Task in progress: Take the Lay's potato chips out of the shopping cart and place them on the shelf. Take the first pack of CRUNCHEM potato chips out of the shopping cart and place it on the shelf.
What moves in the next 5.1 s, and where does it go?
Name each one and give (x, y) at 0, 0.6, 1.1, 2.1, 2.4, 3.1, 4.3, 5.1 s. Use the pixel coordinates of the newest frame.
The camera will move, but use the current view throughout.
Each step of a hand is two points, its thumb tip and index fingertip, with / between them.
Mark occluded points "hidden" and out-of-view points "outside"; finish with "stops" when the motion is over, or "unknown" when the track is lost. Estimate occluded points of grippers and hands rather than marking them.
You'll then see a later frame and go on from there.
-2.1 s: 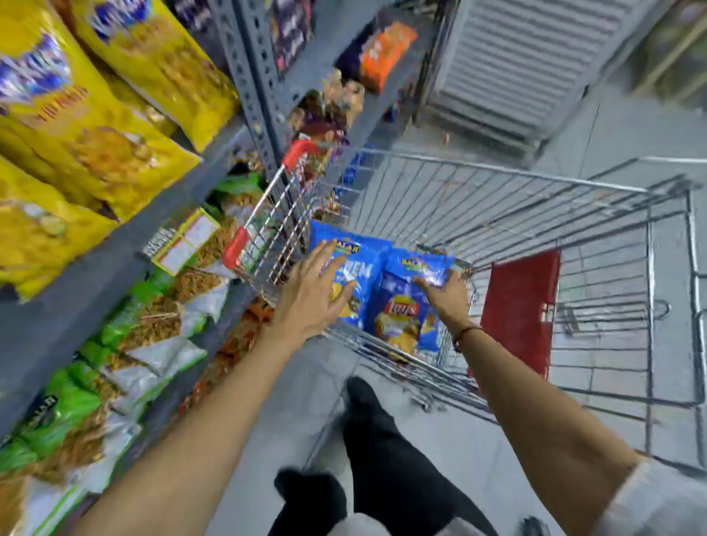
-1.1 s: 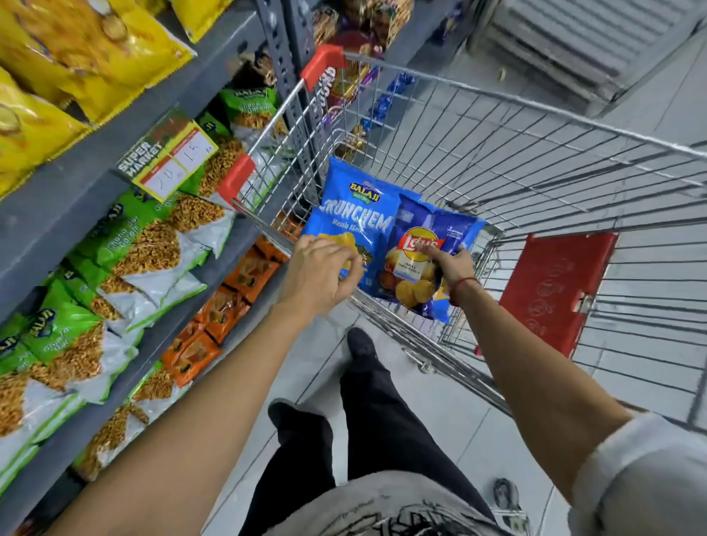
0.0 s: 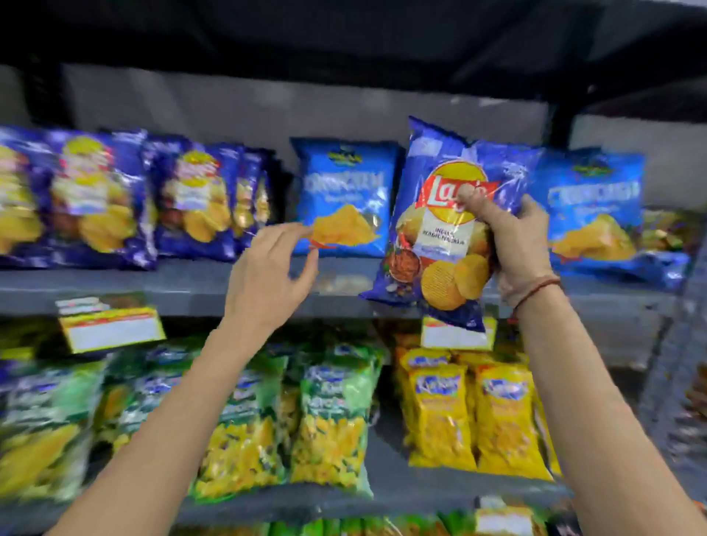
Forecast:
dark blue Lay's chips bag: (451, 224) (220, 199) (211, 212) hidden hidden hidden hidden (232, 212)
blue Balaji Crunchem chips bag: outside outside outside outside outside outside outside (488, 188)
left hand: (312, 253)/(308, 235) (166, 279)/(154, 276) (163, 281)/(154, 277) (531, 424)/(523, 416) outside outside outside (476, 181)/(462, 178)
right hand: (457, 195)/(470, 194) (214, 172)/(235, 167) (209, 183)/(239, 184) (571, 434)/(579, 432) outside outside outside (513, 156)/(519, 161)

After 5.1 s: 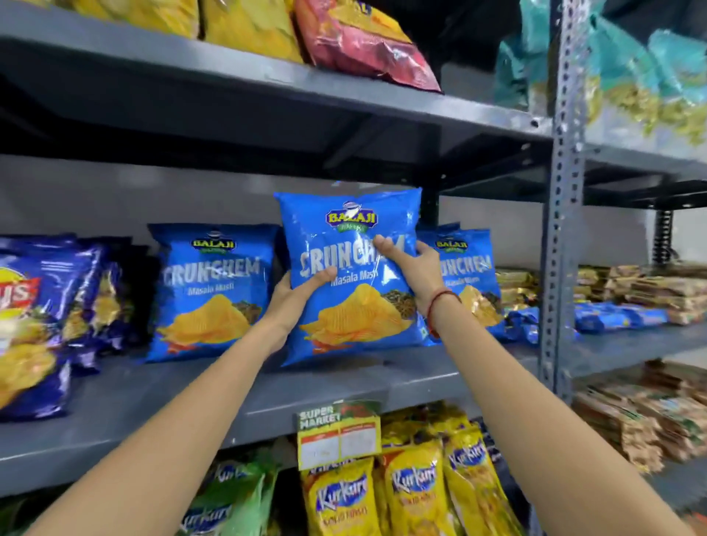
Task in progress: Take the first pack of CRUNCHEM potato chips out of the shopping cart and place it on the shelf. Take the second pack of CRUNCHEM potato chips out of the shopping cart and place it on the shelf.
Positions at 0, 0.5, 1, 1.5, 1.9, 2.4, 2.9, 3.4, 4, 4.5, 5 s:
blue Balaji Crunchem chips bag: (351, 276) (341, 293) stops
blue Balaji Crunchem chips bag: outside outside outside outside outside outside outside outside (359, 288) (194, 285) (209, 306)
left hand: (337, 271)/(329, 265) (330, 285)/(315, 285) (375, 304)/(354, 281) outside outside outside outside outside (332, 304)/(304, 289) (165, 289)/(159, 275) (185, 302)/(172, 303)
right hand: (373, 243)/(381, 246) (362, 262)/(381, 265) (427, 296)/(444, 290) outside outside outside outside outside (391, 275)/(399, 279) (214, 263)/(245, 270) (230, 282)/(266, 290)

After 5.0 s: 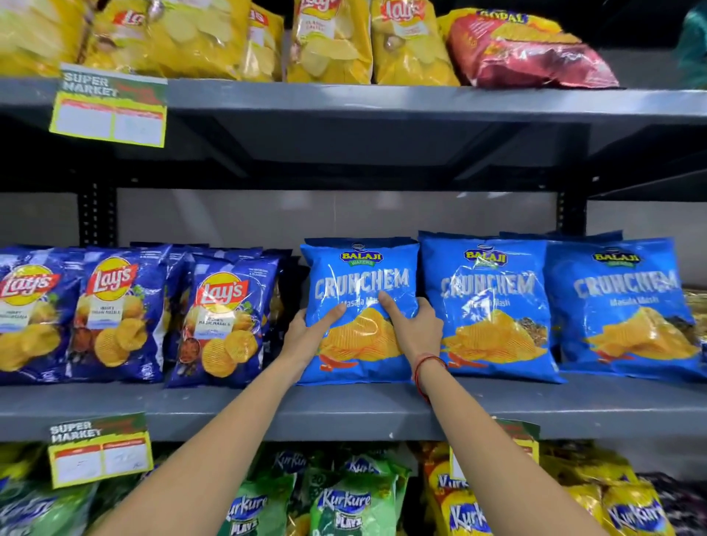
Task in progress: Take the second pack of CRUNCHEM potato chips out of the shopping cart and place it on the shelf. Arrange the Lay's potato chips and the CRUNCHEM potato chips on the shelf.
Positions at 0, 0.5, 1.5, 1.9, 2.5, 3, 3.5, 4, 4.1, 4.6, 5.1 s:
dark blue Lay's chips bag: (223, 320) (223, 320) (221, 310) (224, 310) (210, 314) stops
left hand: (344, 306)/(330, 306) (273, 339)/(270, 324) (163, 385)/(152, 418) (166, 386)/(160, 408) (326, 320)/(294, 291) (354, 319)/(305, 276) (357, 335)/(299, 283) (472, 301)/(445, 275) (476, 293)/(441, 273) (481, 290)/(433, 289) (489, 314)/(438, 283)
right hand: (381, 290)/(406, 299) (308, 290)/(331, 278) (196, 349)/(245, 316) (208, 337)/(259, 313) (367, 287)/(404, 273) (374, 288)/(395, 280) (375, 293)/(418, 275) (511, 271)/(555, 263) (514, 282)/(560, 273) (518, 295)/(533, 288) (534, 292)/(560, 286)

